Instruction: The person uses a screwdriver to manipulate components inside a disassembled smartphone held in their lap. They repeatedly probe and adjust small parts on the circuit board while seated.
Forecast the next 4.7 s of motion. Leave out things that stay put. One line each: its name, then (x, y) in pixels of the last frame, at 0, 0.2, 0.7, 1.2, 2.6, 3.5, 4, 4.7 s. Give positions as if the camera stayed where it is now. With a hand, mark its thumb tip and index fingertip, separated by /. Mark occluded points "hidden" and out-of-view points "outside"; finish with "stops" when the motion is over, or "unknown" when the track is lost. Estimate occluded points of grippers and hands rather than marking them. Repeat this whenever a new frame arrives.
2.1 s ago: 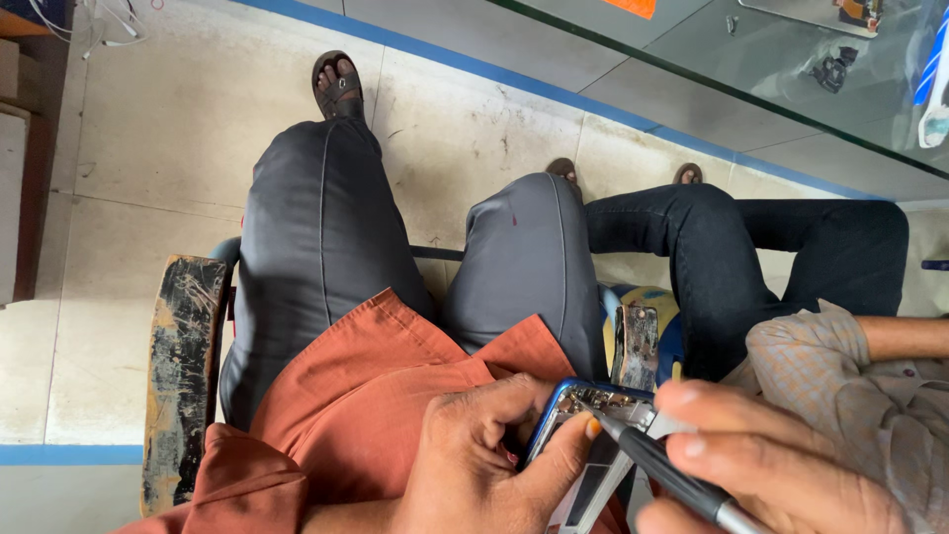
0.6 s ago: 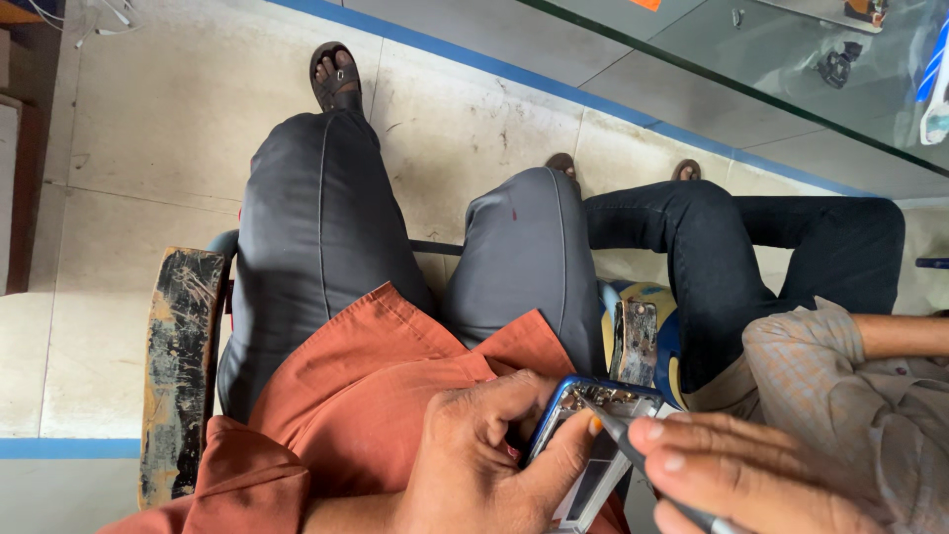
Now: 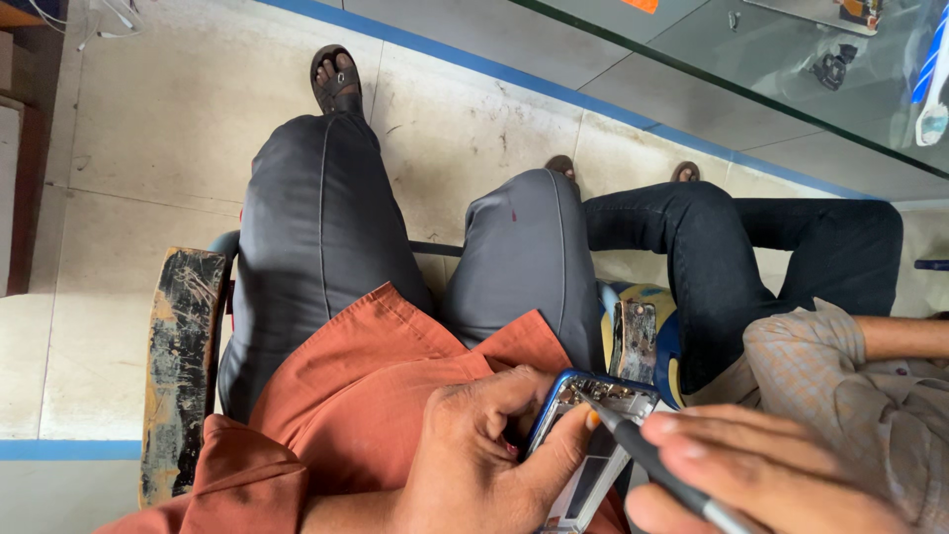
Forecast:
disassembled blue smartphone: (587, 455) (588, 456) (590, 456) (588, 449) (586, 460) (595, 460) (620, 455) (689, 428)
black and silver precision screwdriver: (694, 500) (718, 492) (736, 482) (706, 487) (683, 505) (715, 494) (759, 462) outside
left hand: (589, 416)/(571, 425) (588, 422)/(565, 429) (592, 420)/(571, 427) (590, 411)/(564, 429) (586, 418)/(565, 434) (592, 426)/(581, 421) (633, 392)/(609, 409) (719, 335)/(702, 343)
right hand: (652, 496)/(664, 429) (694, 507)/(711, 425) (694, 512)/(693, 425) (695, 520)/(664, 425) outside/(677, 460) (687, 520)/(706, 429) (772, 501)/(721, 398) outside

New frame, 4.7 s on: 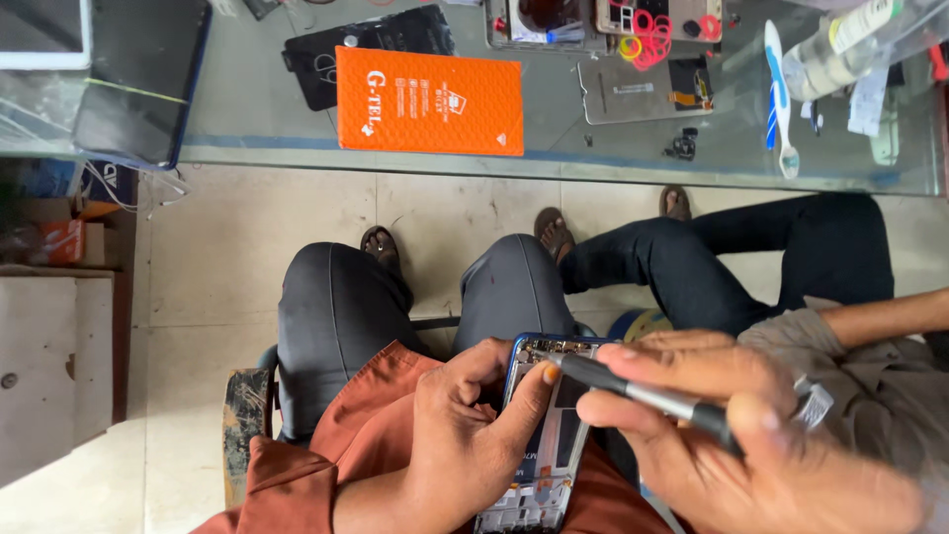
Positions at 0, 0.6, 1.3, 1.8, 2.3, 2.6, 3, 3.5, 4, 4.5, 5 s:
disassembled blue smartphone: (544, 438) (536, 442) (536, 449) (527, 446) (527, 444) (525, 445) (524, 445) (521, 445) (527, 443) stops
black and silver precision screwdriver: (645, 395) (624, 401) (643, 384) (617, 365) (602, 406) (609, 407) (608, 401) (623, 394) (630, 408) (638, 435) (631, 437)
left hand: (551, 372)/(548, 378) (542, 375)/(530, 393) (539, 386)/(536, 389) stops
right hand: (667, 445)/(648, 367) (585, 429)/(604, 369) (719, 391)/(625, 375) (584, 428)/(572, 339) (583, 412)/(623, 380) (603, 446)/(623, 391) (678, 433)/(625, 384) (659, 423)/(619, 349) (580, 399)/(601, 354) (590, 450)/(597, 382) (615, 413)/(608, 388)

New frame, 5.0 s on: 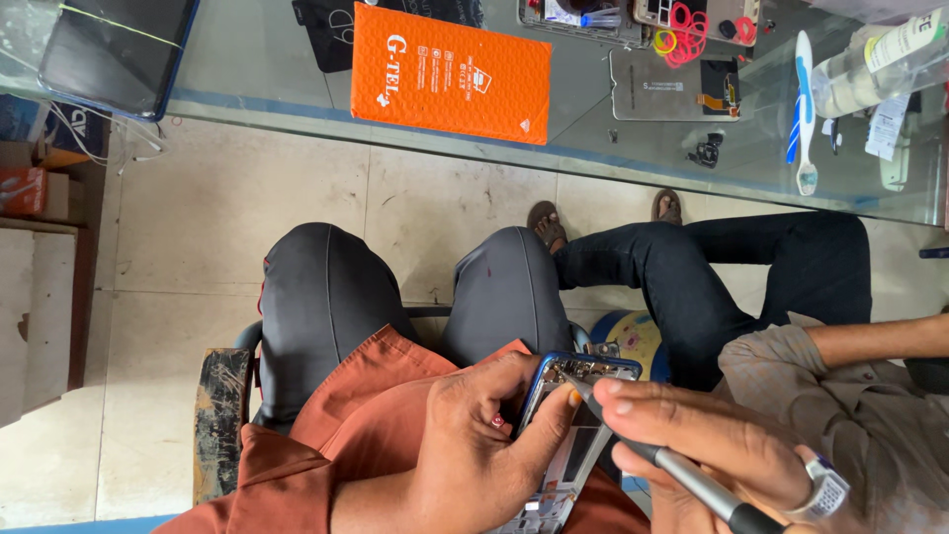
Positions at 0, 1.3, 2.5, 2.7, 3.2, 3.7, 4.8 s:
disassembled blue smartphone: (559, 452) (571, 456) (545, 435) (534, 434) (532, 434) (520, 430) (468, 281)
black and silver precision screwdriver: (670, 463) (762, 449) (824, 386) (779, 342) (775, 335) (735, 340) (606, 160)
left hand: (571, 392)/(563, 395) (584, 406)/(586, 402) (516, 347)/(520, 383) (501, 346)/(511, 378) (498, 355)/(511, 382) (484, 352)/(496, 379) (423, 218)/(437, 238)
right hand: (651, 434)/(652, 410) (738, 427)/(751, 432) (833, 399)/(840, 358) (809, 348)/(818, 294) (793, 351)/(784, 330) (767, 360)/(748, 333) (607, 184)/(607, 178)

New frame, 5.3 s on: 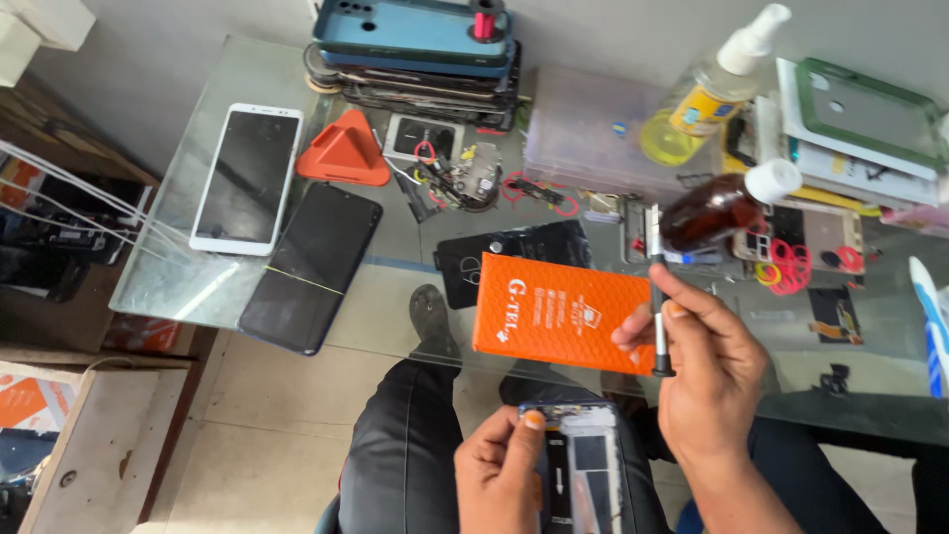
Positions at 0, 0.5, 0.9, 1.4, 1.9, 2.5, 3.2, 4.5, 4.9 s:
disassembled blue smartphone: (575, 475) (575, 474) (582, 484) (590, 493) (556, 470) (554, 470) (554, 472) (571, 470) (573, 471)
black and silver precision screwdriver: (658, 297) (611, 221) (608, 232) (582, 184) (586, 180) (592, 192) (598, 208) (548, 209) (543, 209)
left hand: (533, 415)/(540, 442) (543, 419)/(552, 440) (554, 428)/(556, 455) (583, 441)/(584, 465) (546, 421)/(540, 449) (538, 416)/(542, 439) (538, 422)/(543, 442) (558, 427)/(557, 450) (558, 430)/(562, 450)
right hand: (674, 308)/(659, 273) (599, 256)/(598, 244) (632, 262)/(611, 218) (582, 223)/(585, 200) (555, 229)/(583, 185) (567, 220)/(584, 199) (593, 224)/(601, 185) (546, 213)/(546, 174) (540, 213)/(541, 177)

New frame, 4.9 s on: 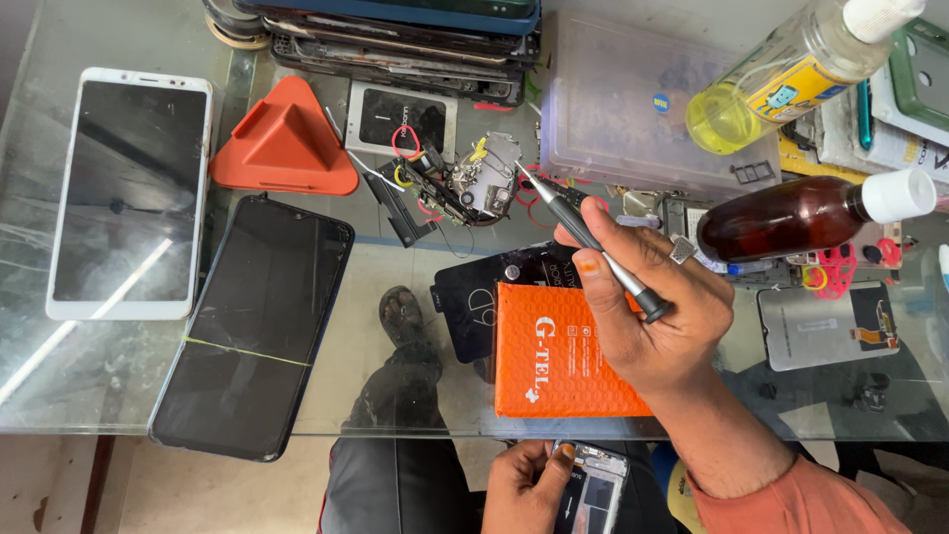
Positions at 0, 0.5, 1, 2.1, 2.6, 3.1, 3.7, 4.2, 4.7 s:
black and silver precision screwdriver: (593, 245) (599, 246) (589, 241) (586, 220) (588, 207) (590, 209) (603, 204) (612, 206) (613, 207)
left hand: (570, 447)/(575, 469) (568, 447)/(573, 467) (570, 446)/(565, 474) (571, 446)/(567, 475) (571, 450)/(563, 477) (573, 451)/(565, 479) (570, 448)/(562, 477) stops
right hand: (586, 248)/(592, 204) (594, 252)/(594, 211) (582, 255)/(592, 214) (590, 227)/(583, 190) (609, 213)/(586, 176) (613, 208)/(586, 181) (626, 203)/(599, 179) (639, 205)/(607, 179) (643, 209)/(610, 184)

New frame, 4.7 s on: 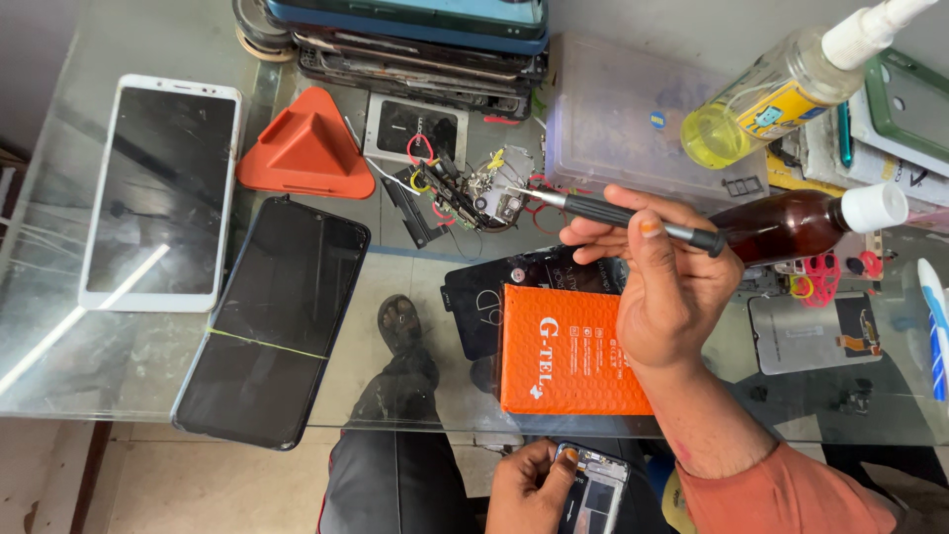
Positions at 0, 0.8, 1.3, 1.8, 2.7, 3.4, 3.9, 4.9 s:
disassembled blue smartphone: (590, 494) (583, 499) (579, 503) (580, 502) (583, 504) outside outside outside
black and silver precision screwdriver: (620, 217) (868, 411) (883, 455) (917, 470) (916, 526) outside outside outside
left hand: (571, 454)/(559, 485) (569, 453)/(563, 483) (567, 455)/(567, 481) (567, 455)/(564, 483) (569, 457)/(567, 483) (594, 501)/(597, 519) outside outside
right hand: (649, 219)/(617, 195) outside/(870, 403) outside/(894, 433) outside/(921, 438) outside/(941, 501) outside outside outside

